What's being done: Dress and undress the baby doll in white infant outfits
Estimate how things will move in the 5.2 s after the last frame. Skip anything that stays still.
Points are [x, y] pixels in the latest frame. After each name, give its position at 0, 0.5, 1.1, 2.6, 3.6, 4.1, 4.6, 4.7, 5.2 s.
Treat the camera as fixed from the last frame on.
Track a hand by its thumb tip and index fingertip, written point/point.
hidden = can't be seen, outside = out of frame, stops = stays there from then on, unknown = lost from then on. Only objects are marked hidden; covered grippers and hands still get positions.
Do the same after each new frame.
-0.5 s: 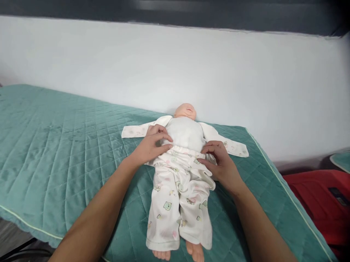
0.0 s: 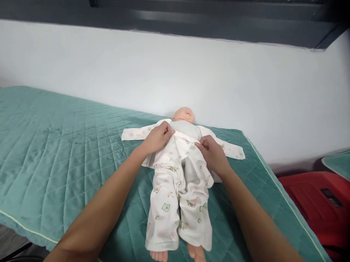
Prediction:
left hand: [174, 131]/[169, 134] [167, 133]/[164, 135] [163, 141]/[161, 141] [161, 145]/[164, 146] [168, 145]/[172, 145] [164, 144]/[166, 143] [165, 143]/[166, 139] [167, 142]/[167, 138] [165, 144]/[167, 141]
right hand: [196, 144]/[201, 147] [202, 144]/[203, 145] [201, 149]/[202, 150] [202, 152]/[201, 153] [200, 154]/[198, 152] [201, 153]/[201, 155] [203, 151]/[201, 153] [202, 152]/[200, 155] [199, 151]/[194, 149]

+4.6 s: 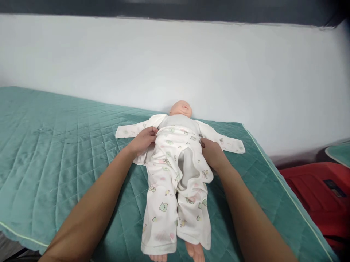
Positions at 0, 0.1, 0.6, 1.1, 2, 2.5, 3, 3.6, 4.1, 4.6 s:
left hand: [161, 139]/[161, 135] [162, 138]/[163, 134] [160, 140]/[163, 138] [166, 132]/[167, 130] [162, 144]/[167, 134] [166, 141]/[170, 136] [169, 135]/[172, 133] [161, 135]/[164, 133] [169, 125]/[171, 123] [175, 126]/[169, 129]
right hand: [202, 146]/[199, 148] [200, 148]/[198, 150] [197, 146]/[192, 144] [197, 140]/[192, 134] [195, 146]/[193, 139] [194, 148]/[190, 143] [196, 143]/[192, 141] [201, 142]/[199, 138] [198, 132]/[197, 132] [189, 129]/[193, 132]

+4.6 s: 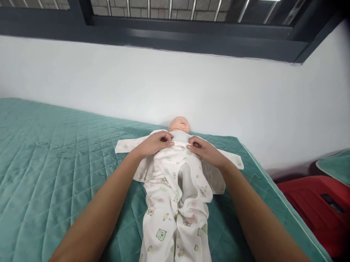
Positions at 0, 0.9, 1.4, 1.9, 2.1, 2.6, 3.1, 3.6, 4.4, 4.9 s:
white printed baby pants: [176, 198] [175, 194] [175, 190] [175, 192] [174, 189] [173, 188] [173, 190] [172, 195] [177, 196] [176, 210]
left hand: [175, 143]/[169, 145] [172, 138]/[166, 141] [166, 131]/[164, 135] [168, 136]/[173, 133] [168, 140]/[172, 134] [157, 146]/[160, 141] [153, 144]/[158, 144] [150, 172]/[154, 169] outside outside
right hand: [189, 146]/[192, 148] [190, 141]/[194, 149] [191, 136]/[193, 142] [190, 138]/[185, 136] [192, 141]/[186, 137] [178, 159]/[181, 159] [180, 160]/[182, 164] [185, 162]/[187, 164] outside outside

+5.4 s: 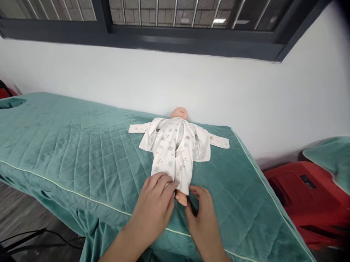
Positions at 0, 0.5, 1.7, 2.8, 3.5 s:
white printed baby pants: [173, 153] [175, 155] [175, 158] stops
left hand: [171, 194]/[179, 187] [174, 191]/[179, 188] [159, 187]/[163, 178] [162, 128]/[165, 131] [161, 131]/[163, 130]
right hand: [187, 197]/[188, 188] [197, 201]/[193, 195] [203, 179]/[200, 173] [192, 131]/[192, 133] [192, 127]/[191, 130]

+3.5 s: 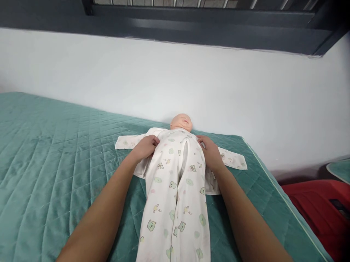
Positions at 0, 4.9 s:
white printed baby pants: [176, 191] [176, 200]
right hand: [197, 142]/[196, 145] [200, 151]/[196, 152]

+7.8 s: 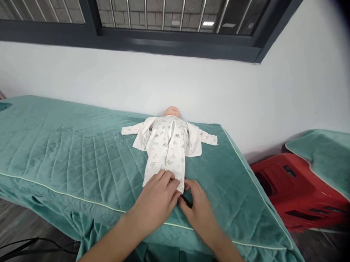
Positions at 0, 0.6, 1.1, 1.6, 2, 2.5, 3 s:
white printed baby pants: [166, 150] [167, 153] [166, 149] [166, 149] [167, 152] [169, 159] [172, 159]
left hand: [178, 191]/[181, 189] [167, 200]/[176, 196] [147, 191]/[153, 181] [149, 192]/[156, 189] [144, 198]/[151, 194] [146, 154]/[153, 150] [159, 154]/[166, 145]
right hand: [182, 195]/[180, 183] [184, 204]/[179, 202] [164, 193]/[153, 184] [163, 185]/[159, 188] [168, 195]/[162, 195] [191, 159]/[184, 155] [189, 155]/[184, 156]

